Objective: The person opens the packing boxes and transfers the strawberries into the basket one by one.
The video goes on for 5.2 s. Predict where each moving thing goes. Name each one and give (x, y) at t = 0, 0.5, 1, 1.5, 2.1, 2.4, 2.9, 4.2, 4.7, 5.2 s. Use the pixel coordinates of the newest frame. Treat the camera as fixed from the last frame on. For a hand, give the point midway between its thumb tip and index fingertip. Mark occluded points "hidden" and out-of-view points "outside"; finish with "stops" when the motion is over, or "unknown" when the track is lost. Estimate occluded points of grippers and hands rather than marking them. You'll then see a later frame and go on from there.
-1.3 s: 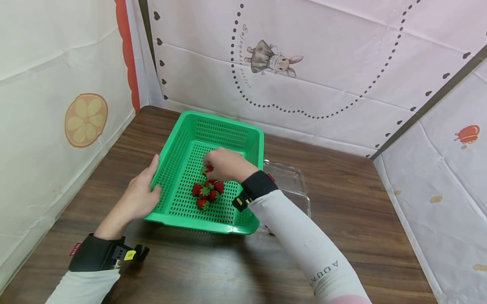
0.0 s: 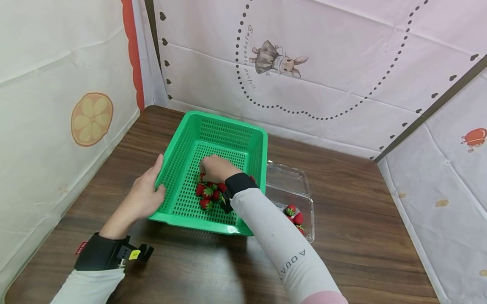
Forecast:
right hand: (197, 177) (193, 173) (200, 175) (218, 180) (250, 185) (260, 194) (266, 202) (276, 218) stops

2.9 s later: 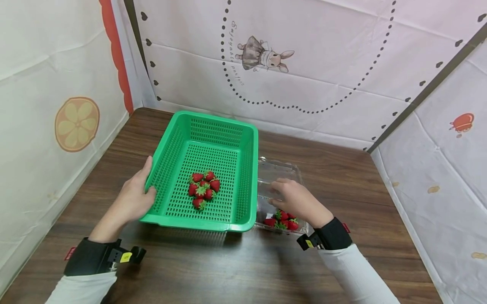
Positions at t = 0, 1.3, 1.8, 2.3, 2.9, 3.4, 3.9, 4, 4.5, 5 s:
red strawberry: hidden (282, 212) (281, 213) (280, 213) (279, 207) (278, 203) (278, 200) (278, 199) (277, 196) (271, 192)
right hand: (258, 198) (269, 214) (267, 215) (266, 215) (264, 208) (262, 205) (263, 202) (263, 202) (263, 198) (258, 194)

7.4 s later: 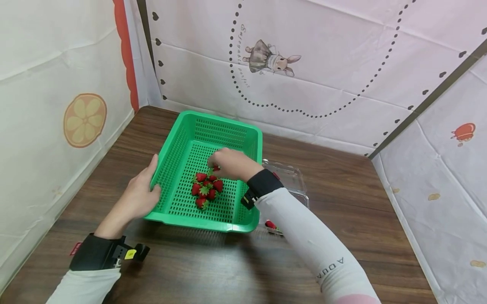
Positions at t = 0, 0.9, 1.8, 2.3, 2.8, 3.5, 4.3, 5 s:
red strawberry: (215, 167) (209, 165) (204, 166) (206, 167) stops
right hand: (205, 174) (202, 163) (195, 169) (193, 166) (191, 165) (199, 173) (211, 176) (233, 183)

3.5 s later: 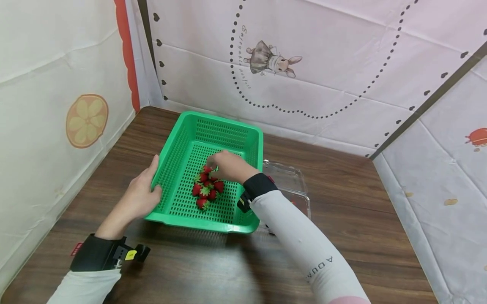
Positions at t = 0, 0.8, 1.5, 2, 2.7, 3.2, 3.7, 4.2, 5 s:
right hand: (200, 173) (211, 176) (233, 183) (250, 189) (260, 204) (262, 211) (263, 218) (263, 222) (262, 225)

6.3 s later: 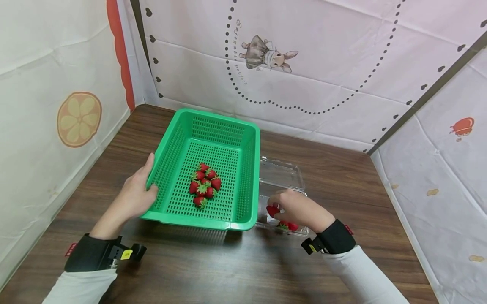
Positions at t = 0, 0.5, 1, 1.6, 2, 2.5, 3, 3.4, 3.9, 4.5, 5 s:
red strawberry: (272, 210) (271, 204) (268, 200) (261, 195) (257, 192) (248, 188) (240, 184) (232, 182) (222, 178) (210, 174) (199, 174)
right hand: (262, 214) (259, 208) (255, 203) (248, 198) (245, 196) (239, 193) (232, 189) (224, 186) (211, 181) (199, 177) (191, 176)

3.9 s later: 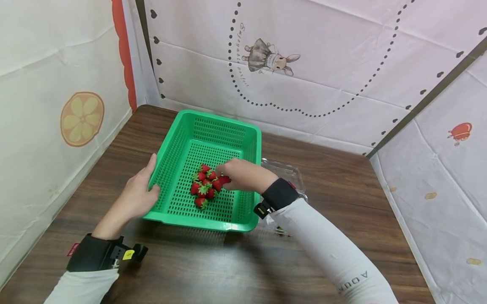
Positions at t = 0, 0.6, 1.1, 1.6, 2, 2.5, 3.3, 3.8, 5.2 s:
red strawberry: (224, 179) (212, 175) (202, 174) stops
right hand: (213, 182) (201, 178) (193, 176) (194, 179) (196, 176) (197, 175) (204, 178) (217, 182) (273, 201)

